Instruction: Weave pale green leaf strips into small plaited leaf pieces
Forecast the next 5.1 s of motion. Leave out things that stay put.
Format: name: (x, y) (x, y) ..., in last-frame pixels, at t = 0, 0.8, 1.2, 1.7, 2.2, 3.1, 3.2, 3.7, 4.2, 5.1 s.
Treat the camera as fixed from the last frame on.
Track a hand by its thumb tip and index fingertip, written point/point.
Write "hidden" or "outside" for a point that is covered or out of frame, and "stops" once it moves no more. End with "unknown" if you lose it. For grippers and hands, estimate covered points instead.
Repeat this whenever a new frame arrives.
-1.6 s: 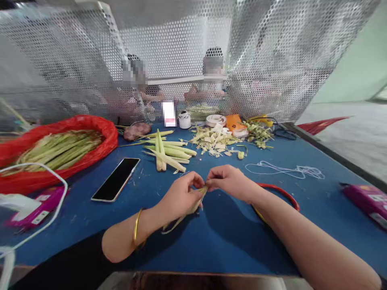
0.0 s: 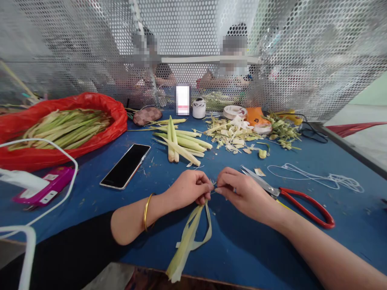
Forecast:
bundle of pale green leaf strips: (190, 232) (191, 232) (192, 230) (194, 226) (193, 225) (186, 217) (186, 217) (190, 214) (194, 210) (193, 202)
short white string: (213, 188) (213, 186) (214, 186) (214, 188) (213, 192) (213, 189) (213, 189) (215, 185) (217, 183) (215, 175)
left hand: (213, 187)/(211, 190) (213, 196)/(215, 200) (216, 189)/(215, 195) (215, 189)/(215, 188) (212, 191)/(213, 190) (212, 182)/(208, 186) (212, 182)/(209, 186) (213, 181)/(212, 185) (212, 180)/(210, 184) (205, 174)/(201, 177)
right hand: (219, 187)/(221, 194) (212, 181)/(218, 191) (216, 191)/(220, 193) (217, 195)/(219, 202) (218, 183)/(212, 181) (216, 185)/(210, 185) (215, 185)/(210, 186) (216, 182)/(215, 184) (223, 181)/(223, 184) (225, 173)/(229, 185)

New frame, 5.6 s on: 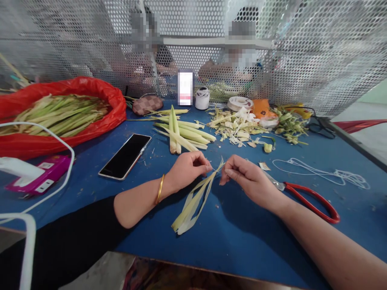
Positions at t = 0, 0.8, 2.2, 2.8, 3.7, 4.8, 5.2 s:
bundle of pale green leaf strips: (197, 197) (193, 204) (196, 212) (196, 211) (190, 204) (193, 205) (194, 204)
left hand: (213, 169)/(207, 170) (216, 168)/(210, 170) (221, 176)/(217, 177) (221, 176)/(216, 174) (210, 172)/(215, 172) (219, 172)/(215, 176) (220, 173)/(215, 175)
right hand: (225, 168)/(226, 177) (227, 174)/(227, 183) (221, 177)/(224, 180) (220, 185)/(221, 192) (221, 176)/(215, 172) (220, 176)/(217, 175) (223, 171)/(221, 173)

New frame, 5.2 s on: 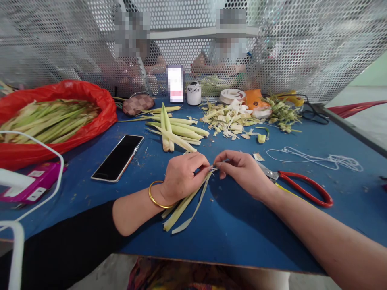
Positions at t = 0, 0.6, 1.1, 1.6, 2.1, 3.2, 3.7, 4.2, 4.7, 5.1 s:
bundle of pale green leaf strips: (187, 201) (186, 200) (186, 199) (186, 199) (184, 197) (187, 200) (192, 199) (190, 176) (184, 178) (179, 173)
short white string: (213, 169) (213, 169) (214, 167) (212, 166) (204, 169) (206, 167) hidden hidden hidden hidden
left hand: (212, 167)/(207, 170) (213, 166)/(209, 171) (210, 166)/(208, 170) (211, 166)/(207, 170) (200, 162)/(199, 167) (208, 154)/(200, 161) (220, 146)/(215, 152) (216, 151)/(212, 161) (212, 156)/(201, 160) (207, 148)/(200, 151)
right hand: (215, 165)/(213, 167) (215, 167)/(213, 170) (221, 163)/(223, 166) (215, 163)/(217, 168) (214, 169)/(215, 176) (209, 170)/(213, 176) (210, 172)/(214, 176) (228, 153)/(228, 160) (208, 183)/(205, 190) (269, 190)/(268, 178)

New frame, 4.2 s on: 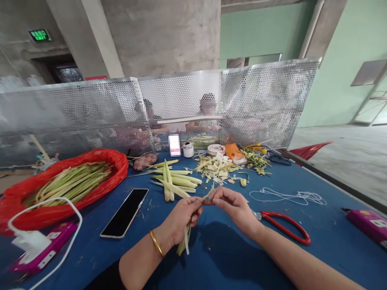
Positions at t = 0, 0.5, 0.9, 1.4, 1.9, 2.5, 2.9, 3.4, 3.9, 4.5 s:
bundle of pale green leaf strips: (190, 222) (186, 225) (182, 221) (183, 221) (183, 212) (183, 209) stops
scissors with red and yellow handles: (264, 218) (264, 218) (262, 222) (263, 222) (245, 241) (219, 245) (221, 247) (218, 244) stops
left hand: (207, 198)/(207, 206) (206, 202)/(198, 207) (201, 196)/(197, 199) (202, 197)/(200, 200) (199, 196)/(198, 199) (195, 196)/(198, 199) (195, 196)/(197, 200) (196, 196)/(197, 201) (195, 197)/(197, 203) (196, 198)/(198, 205)
right hand: (214, 199)/(216, 204) (204, 227)/(203, 235) (261, 232)/(259, 220) (286, 236)/(261, 213) (258, 243)/(235, 237) (240, 225)/(208, 244) (244, 229)/(209, 246) (237, 227)/(207, 243) (238, 226)/(205, 240) (234, 228)/(209, 238)

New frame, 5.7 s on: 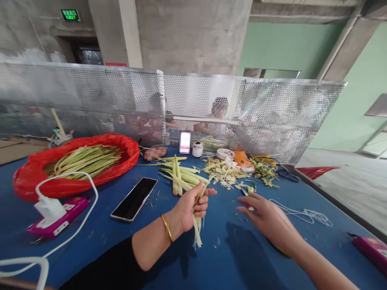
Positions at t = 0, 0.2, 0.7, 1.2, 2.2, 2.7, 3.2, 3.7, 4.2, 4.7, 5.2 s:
bundle of pale green leaf strips: (197, 214) (195, 214) (191, 209) (192, 210) (224, 222) (210, 224) (210, 220) (211, 226) (214, 232) (204, 228) (206, 227)
left hand: (205, 182)/(215, 194) (202, 183)/(209, 188) (194, 181)/(199, 184) (195, 183)/(200, 185) (208, 195)/(215, 186) (204, 186)/(212, 192) (202, 188)/(213, 194) (207, 190)/(217, 198) (226, 211)/(230, 220) (210, 196)/(216, 198) (211, 195)/(217, 197)
right hand: (240, 205)/(235, 202) (206, 204)/(203, 201) (201, 216)/(203, 218) (230, 156)/(230, 153) (213, 204)/(216, 210) (218, 202)/(212, 201) (223, 196)/(216, 201) (216, 205)/(212, 209) (217, 197)/(219, 205) (207, 214)/(211, 220) (208, 214)/(209, 215)

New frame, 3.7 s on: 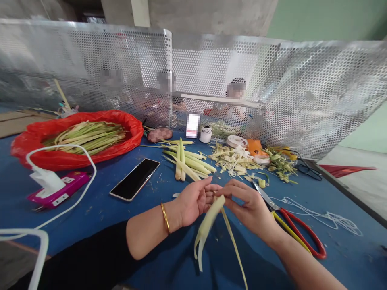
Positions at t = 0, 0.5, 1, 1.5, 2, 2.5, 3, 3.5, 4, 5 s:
bundle of pale green leaf strips: (213, 217) (217, 224) (205, 219) (208, 218) (208, 208) (206, 209) (204, 221) (219, 208) (216, 207) (214, 208)
left hand: (212, 178)/(223, 188) (233, 204)/(236, 214) (216, 184)/(223, 188) (217, 184)/(224, 187) (212, 183)/(220, 185) (215, 183)/(221, 187) (217, 192)/(215, 195) (219, 192)/(228, 201) (217, 183)/(222, 186) (229, 200)/(230, 208)
right hand: (222, 197)/(217, 200) (223, 186)/(225, 195) (210, 204)/(214, 211) (211, 204)/(212, 205) (230, 188)/(229, 195) (230, 187)/(229, 196) (216, 200)/(212, 206) (226, 183)/(229, 192) (226, 187)/(228, 197) (231, 189)/(229, 187)

